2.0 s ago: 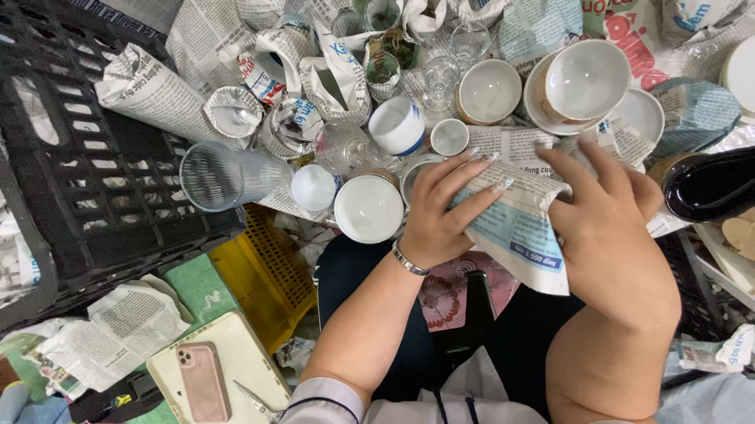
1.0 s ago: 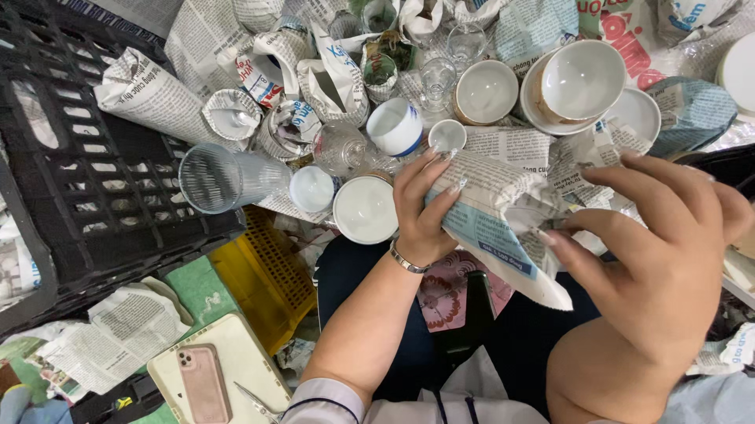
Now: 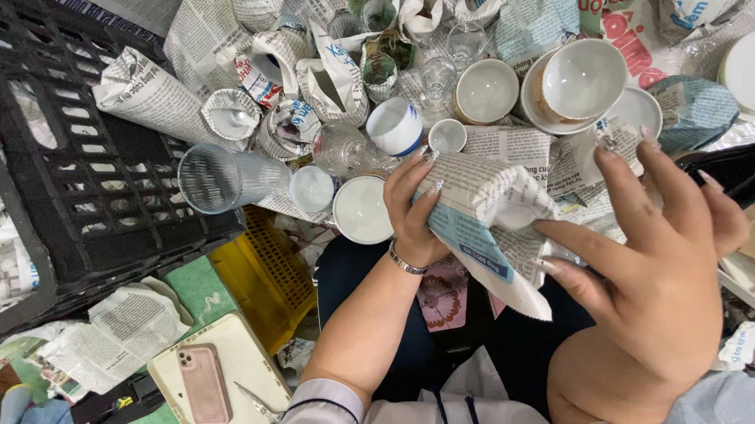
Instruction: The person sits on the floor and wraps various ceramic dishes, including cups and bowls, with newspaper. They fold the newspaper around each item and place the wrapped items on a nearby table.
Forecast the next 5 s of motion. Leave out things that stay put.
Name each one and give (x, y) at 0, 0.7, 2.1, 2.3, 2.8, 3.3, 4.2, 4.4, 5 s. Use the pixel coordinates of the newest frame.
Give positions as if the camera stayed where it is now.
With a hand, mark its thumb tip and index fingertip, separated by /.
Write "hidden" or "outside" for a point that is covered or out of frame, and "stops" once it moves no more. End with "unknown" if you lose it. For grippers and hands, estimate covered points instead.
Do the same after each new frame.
newspaper sheet with blue text boxes: (490, 221) (495, 218) (530, 227) (526, 229) (531, 211) (539, 218) (440, 352) (434, 367) (388, 400)
left hand: (477, 207)/(436, 187) (482, 206)/(453, 174) (484, 232)/(493, 185) (497, 235)/(487, 183) (503, 247)/(482, 173) (495, 247)/(485, 185) (423, 414)/(395, 347) (393, 411)/(393, 371) outside
right hand: (547, 263)/(552, 222) (524, 289)/(531, 220) (575, 232)/(562, 169) (583, 235)/(573, 179) (637, 169)/(578, 146) (571, 191)/(588, 162) (439, 381)/(442, 328) (451, 380)/(434, 339) (485, 382)/(439, 340)

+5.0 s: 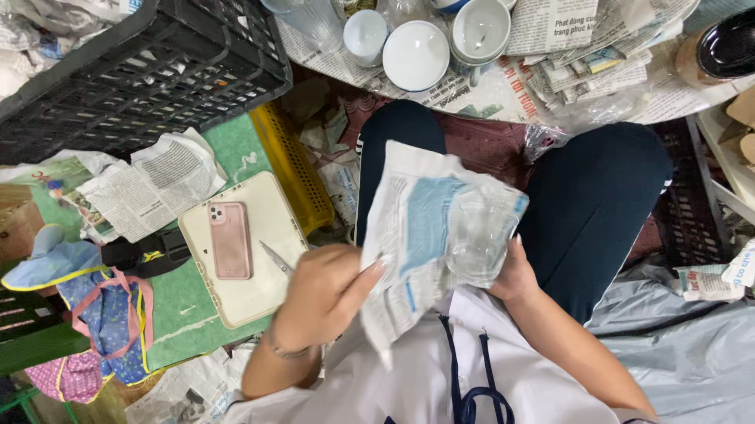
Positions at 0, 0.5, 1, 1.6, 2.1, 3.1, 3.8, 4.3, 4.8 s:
newspaper sheet with blue text boxes: (425, 230) (336, 299) (363, 266) (439, 167) (400, 167) (420, 221) (433, 227) stops
clear drinking glass: (479, 236) (470, 286) (711, 53) outside hidden hidden hidden hidden hidden
left hand: (380, 268)/(366, 283) (251, 326)/(252, 301) (300, 252)/(312, 233) (378, 215)/(386, 205) (358, 236)/(367, 240) (367, 245)/(388, 237) (378, 243)/(373, 253) (378, 236)/(365, 225) (418, 240)/(378, 201)
right hand: (516, 238)/(466, 217) (498, 303)/(455, 244) (719, 69)/outside outside (605, 105)/(688, 39) (473, 245)/(441, 237) (477, 229)/(471, 233) (459, 219)/(471, 197) (475, 202)/(470, 198)

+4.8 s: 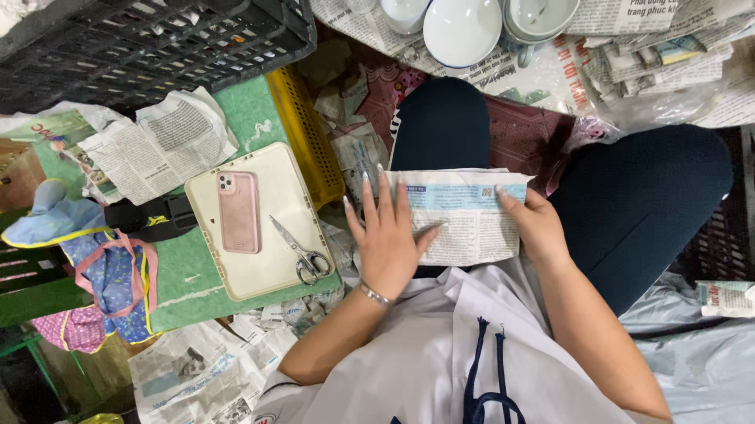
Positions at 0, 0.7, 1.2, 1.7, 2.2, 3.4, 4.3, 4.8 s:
newspaper sheet with blue text boxes: (454, 218) (456, 213) (481, 196) (441, 231) (438, 224) (432, 194) (444, 191) (459, 194)
left hand: (437, 229)/(398, 184) (431, 220)/(388, 173) (434, 234)/(369, 217) (410, 235)/(405, 233) (408, 228)/(438, 222) (409, 219)/(359, 186) (443, 210)/(417, 167) (427, 224)/(374, 187)
right hand: (503, 194)/(496, 189) (503, 191)/(506, 196) (557, 217)/(573, 207) (466, 317)/(454, 306) (492, 246)/(464, 229) (469, 173)/(473, 182) (472, 186)/(475, 201) (508, 217)/(511, 206)

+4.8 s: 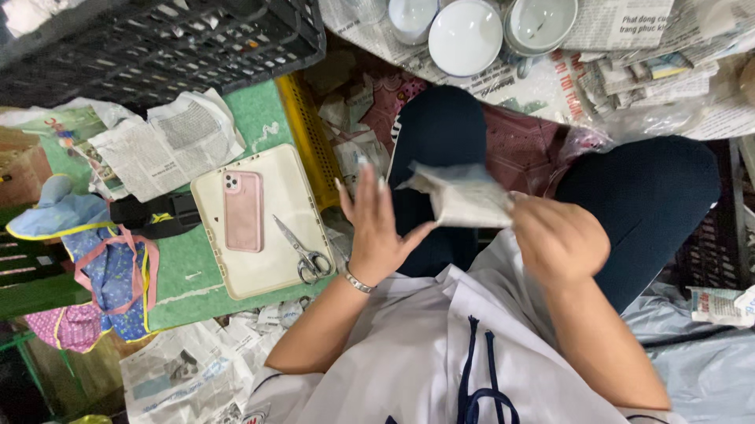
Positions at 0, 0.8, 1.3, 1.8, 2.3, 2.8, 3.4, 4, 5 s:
newspaper sheet with blue text boxes: (464, 198) (421, 205) (421, 207) (658, 58) outside outside outside outside outside
left hand: (430, 226)/(383, 188) (403, 222)/(408, 214) (399, 202)/(380, 185) (483, 195)/(479, 163) (593, 96)/(612, 32) (591, 101)/(581, 63) (589, 101)/(584, 57) (648, 76)/(653, 20) (660, 76)/(679, 32)
right hand: (510, 221)/(513, 211) (455, 214)/(456, 209) (444, 216)/(464, 209) (670, 96)/(685, 98) (661, 29)/outside (600, 50)/(612, 20) (597, 48)/(608, 9) outside outside

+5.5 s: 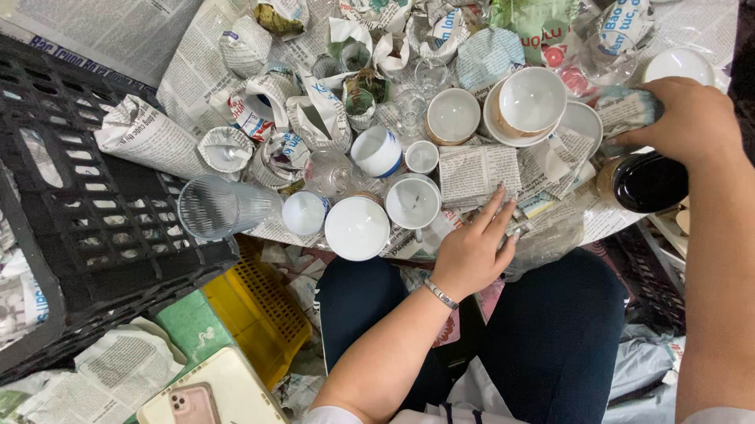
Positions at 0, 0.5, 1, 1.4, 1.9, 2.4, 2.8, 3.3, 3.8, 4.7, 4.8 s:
blue-tinted newspaper sheet with red headline: (629, 113) (718, 82) (510, 237) (485, 247) (497, 242) (490, 227) (518, 233) (519, 226) (685, 223) (700, 344) (694, 342)
light blue floral bowl: hidden hidden hidden hidden (495, 255) (480, 250) (490, 247) (483, 203) (474, 138) (660, 43) (654, 48)
left hand: (513, 238)/(513, 202) (511, 243)/(514, 207) (472, 268)/(461, 254) (459, 252)/(456, 242) (398, 231)/(399, 222) (506, 290)/(467, 234) (487, 273)/(500, 253) (485, 297)/(478, 276) (455, 173)/(462, 161) (607, 83)/(604, 84) (602, 87)/(601, 86)
right hand: (623, 143)/(651, 91) (700, 116)/(729, 79) (526, 232)/(525, 185) (530, 235)/(490, 191) (523, 198)/(504, 186) (534, 205)/(519, 197) (520, 194)/(511, 201) (594, 193)/(566, 188) (655, 197)/(648, 191) (588, 278)/(586, 249) (585, 274)/(579, 248)

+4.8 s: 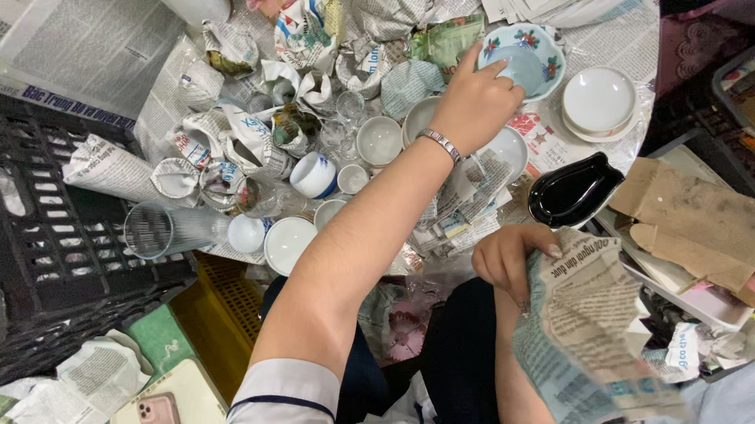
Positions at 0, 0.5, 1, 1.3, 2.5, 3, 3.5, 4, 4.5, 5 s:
blue-tinted newspaper sheet with red headline: (590, 330) (573, 304) (375, 380) (298, 382) (331, 399) (323, 383) (323, 382) (337, 379) (330, 378) (328, 380)
light blue floral bowl: (520, 62) (520, 73) (469, 152) hidden hidden hidden hidden hidden hidden hidden
left hand: (508, 98)/(508, 98) (517, 119)/(520, 88) (313, 383)/(310, 348) outside (329, 393)/(312, 363) (313, 404)/(289, 376) outside/(294, 415) outside/(289, 419) (276, 405)/(272, 384) (275, 404)/(243, 381)
right hand: (498, 271)/(491, 246) (510, 240)/(498, 230) (392, 293)/(384, 297) (337, 320)/(334, 317) (336, 391)/(326, 359) (375, 411)/(337, 405) (381, 404)/(349, 403) (384, 376)/(387, 366) (380, 368)/(381, 361) (381, 372)/(387, 355)

